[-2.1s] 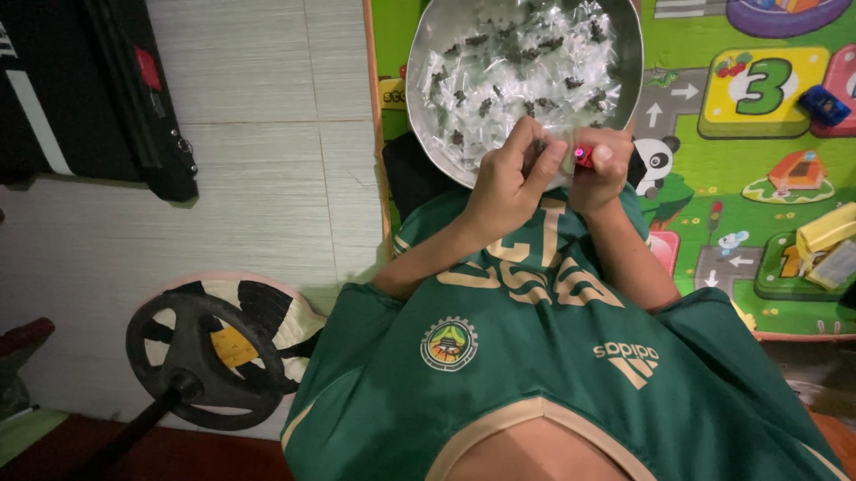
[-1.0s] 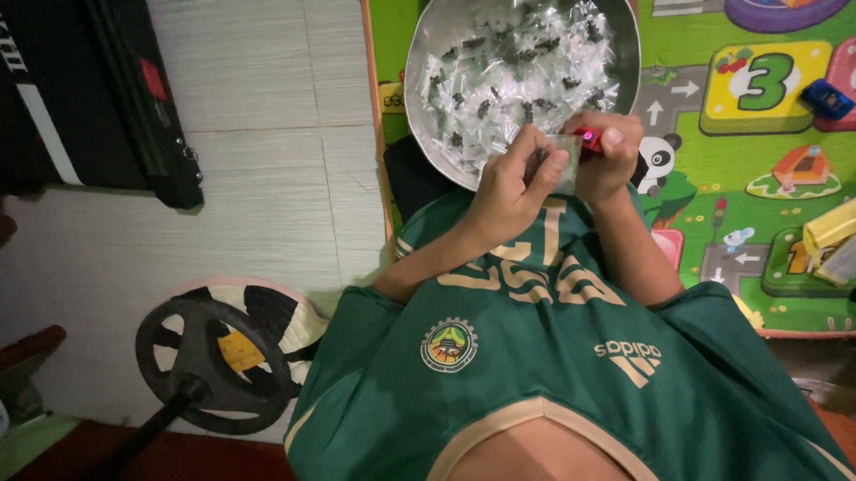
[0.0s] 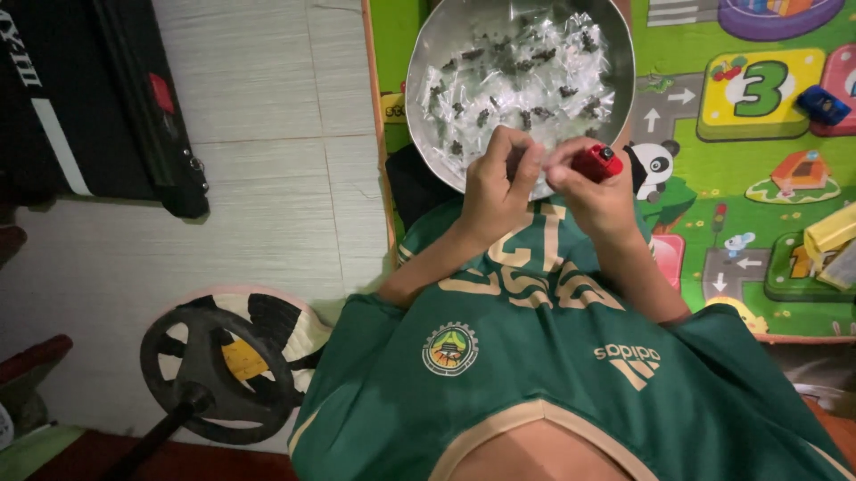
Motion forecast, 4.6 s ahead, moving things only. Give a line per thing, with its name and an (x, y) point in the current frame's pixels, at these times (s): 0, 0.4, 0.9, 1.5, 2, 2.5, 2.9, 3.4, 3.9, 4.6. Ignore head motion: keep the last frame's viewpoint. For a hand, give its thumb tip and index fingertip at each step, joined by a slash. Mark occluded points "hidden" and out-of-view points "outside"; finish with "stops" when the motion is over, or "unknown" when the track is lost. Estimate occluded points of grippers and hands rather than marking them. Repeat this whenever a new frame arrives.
red lighter: (599, 162) (604, 154) (606, 149) (615, 142) (618, 137) (614, 134) (607, 121) (572, 147) (551, 164) (558, 167)
small clear packet of dark bits: (535, 166) (540, 162) (541, 160) (547, 159) (551, 155) (552, 152) (540, 143) (520, 147) (503, 150) (518, 161)
left hand: (540, 149)/(535, 152) (541, 148)/(538, 155) (542, 149)/(541, 154) (545, 148)/(544, 153) (555, 151)/(551, 155) (555, 150)/(553, 150) (539, 134)/(535, 138) (534, 130)/(528, 137) (503, 123)/(502, 123) (542, 143)/(531, 137)
right hand: (549, 175)/(549, 160) (561, 153)/(559, 152) (562, 149)/(560, 142) (573, 137)/(568, 119) (570, 132)/(568, 131) (567, 126)/(568, 126) (557, 121)/(560, 115) (528, 142)/(529, 144) (519, 160)/(522, 159) (532, 159)/(530, 155)

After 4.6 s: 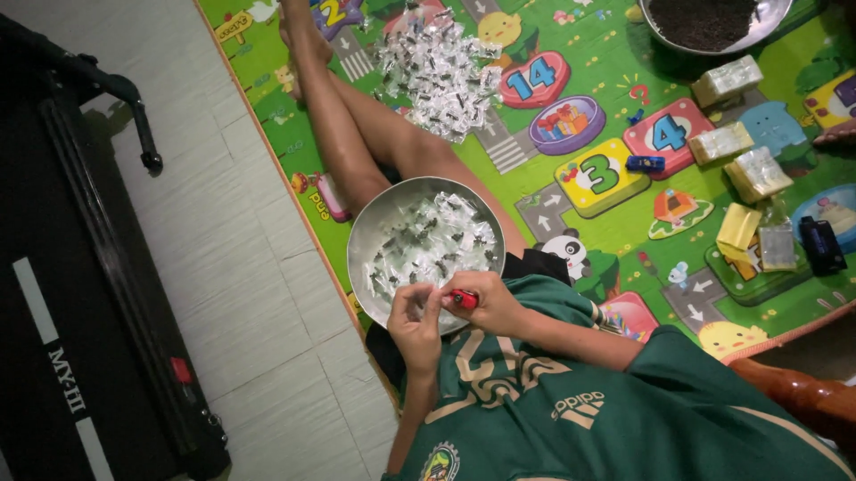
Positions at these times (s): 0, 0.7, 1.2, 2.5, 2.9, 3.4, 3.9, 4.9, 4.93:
red lighter: (463, 298) (472, 294) (471, 282) (466, 282) (467, 255) (496, 155) (509, 255) (498, 267) (495, 269)
small clear packet of dark bits: (433, 306) (436, 305) (433, 299) (433, 299) (438, 268) (483, 137) hidden hidden hidden
left hand: (441, 288)/(433, 288) (446, 289)/(438, 290) (435, 288)/(431, 286) (435, 288)/(432, 288) (411, 282)/(409, 281) (366, 306)/(363, 296) (400, 273)/(387, 253) (393, 251)/(400, 241) (394, 252)/(402, 242)
right hand: (442, 301)/(442, 299) (443, 298)/(446, 297) (444, 286)/(447, 290) (439, 302)/(443, 301) (452, 280)/(455, 275) (477, 162)/(471, 156) (487, 250)/(483, 248) (474, 266)/(473, 266) (471, 267)/(470, 267)

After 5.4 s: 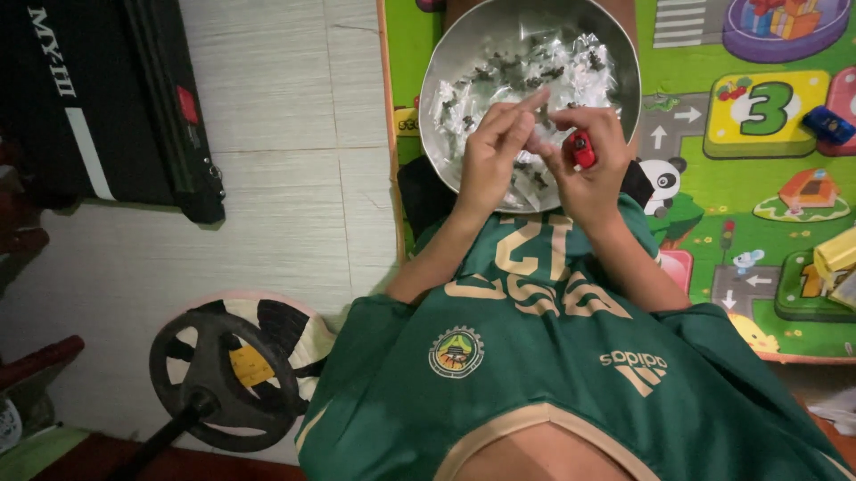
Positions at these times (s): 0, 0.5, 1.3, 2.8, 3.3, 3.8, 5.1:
red lighter: (582, 148) (610, 154) (602, 161) (610, 169) (612, 171) (607, 176) (599, 193)
small clear packet of dark bits: (539, 128) (549, 152) (550, 169) (554, 170) stops
left hand: (529, 122)/(544, 95) (548, 145)/(540, 120) (555, 161)/(552, 150) (549, 163)/(546, 159) (560, 166)/(556, 151) (551, 165)/(549, 159) (556, 159)/(559, 140)
right hand: (534, 141)/(554, 117) (558, 136)/(560, 137) (550, 155)/(556, 155) (554, 158)/(558, 161) (557, 159)/(562, 165) (558, 162)/(557, 169) (562, 157)/(601, 126)

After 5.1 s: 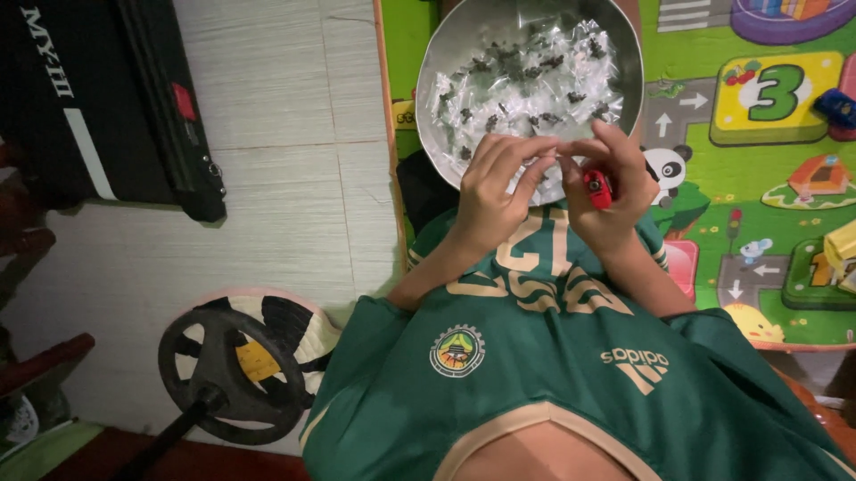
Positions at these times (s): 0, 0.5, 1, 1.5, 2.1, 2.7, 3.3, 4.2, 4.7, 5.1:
red lighter: (598, 188) (598, 185) (680, 128) (624, 152) (614, 182) (631, 190) (628, 155) (586, 168) (580, 175) (580, 177)
small clear packet of dark bits: (551, 171) (552, 181) (527, 165) (555, 157) (555, 172) (554, 173) (562, 159) (537, 157) (541, 161) (543, 163)
left hand: (552, 155)/(555, 136) (556, 161)/(553, 161) (514, 155)/(510, 156) (542, 146)/(549, 135) (545, 162)/(559, 158) (529, 164)/(537, 171) (572, 150)/(576, 140) (532, 143)/(531, 156) (541, 158)/(540, 165) (542, 157)/(542, 163)
right hand: (559, 152)/(597, 120) (562, 161)/(590, 137) (639, 115)/(684, 79) (559, 148)/(599, 102) (556, 156)/(595, 136) (563, 164)/(618, 155) (585, 145)/(610, 142) (626, 156)/(559, 175) (564, 168)/(565, 181) (596, 168)/(566, 188)

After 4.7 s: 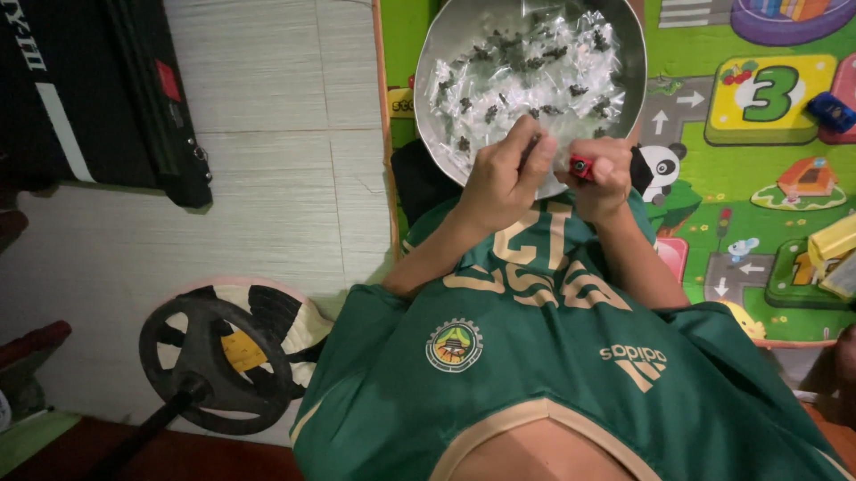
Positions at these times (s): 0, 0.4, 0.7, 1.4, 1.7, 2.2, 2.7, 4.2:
right hand: (568, 159)/(567, 173) (601, 159)/(568, 179) (602, 159)/(569, 182) (598, 163)/(561, 184) (597, 160)/(555, 188) (595, 161)/(556, 184) (598, 161)/(564, 181) (591, 163)/(559, 177)

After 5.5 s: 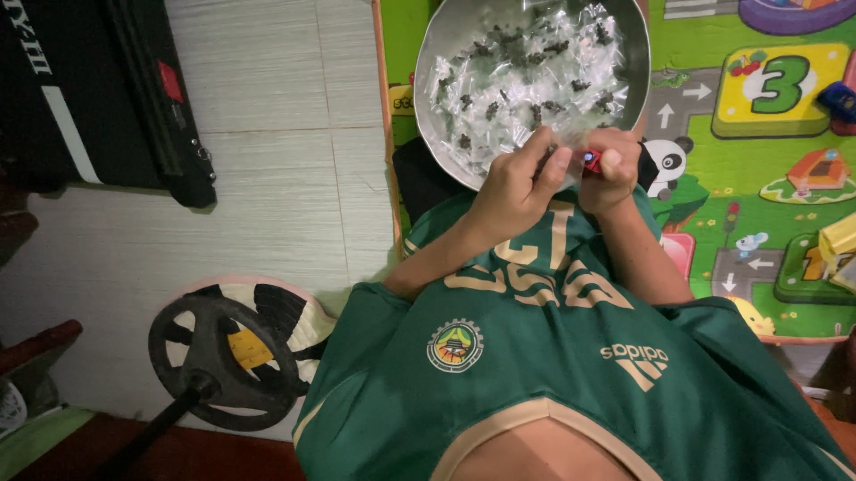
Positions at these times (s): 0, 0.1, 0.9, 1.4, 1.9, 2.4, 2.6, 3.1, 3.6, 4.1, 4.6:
red lighter: (593, 160) (594, 161) (599, 158) (602, 155) (604, 151) (616, 159) (625, 151) (626, 147) (640, 142) (649, 132) (654, 122)
small clear packet of dark bits: (564, 162) (566, 162) (570, 165) (574, 165) (573, 166) (556, 162) (560, 152) (563, 155) (573, 152) (574, 142) (572, 139)
left hand: (564, 156)/(560, 168) (566, 157)/(562, 169) (569, 163)/(564, 175) (572, 165)/(567, 176) (570, 165)/(566, 176) (556, 151)/(553, 153) (556, 150)/(552, 149) (562, 152)/(558, 150) (569, 154)/(566, 156) (574, 155)/(566, 157) (568, 147)/(559, 160)
right hand: (612, 150)/(577, 170) (613, 147)/(576, 172) (617, 146)/(576, 168) (624, 144)/(575, 157) (627, 141)/(576, 148) (570, 167)/(568, 156) (581, 152)/(576, 128) (577, 147)/(576, 141) (587, 137)/(587, 132) (604, 119)/(592, 118) (612, 113)/(600, 120)

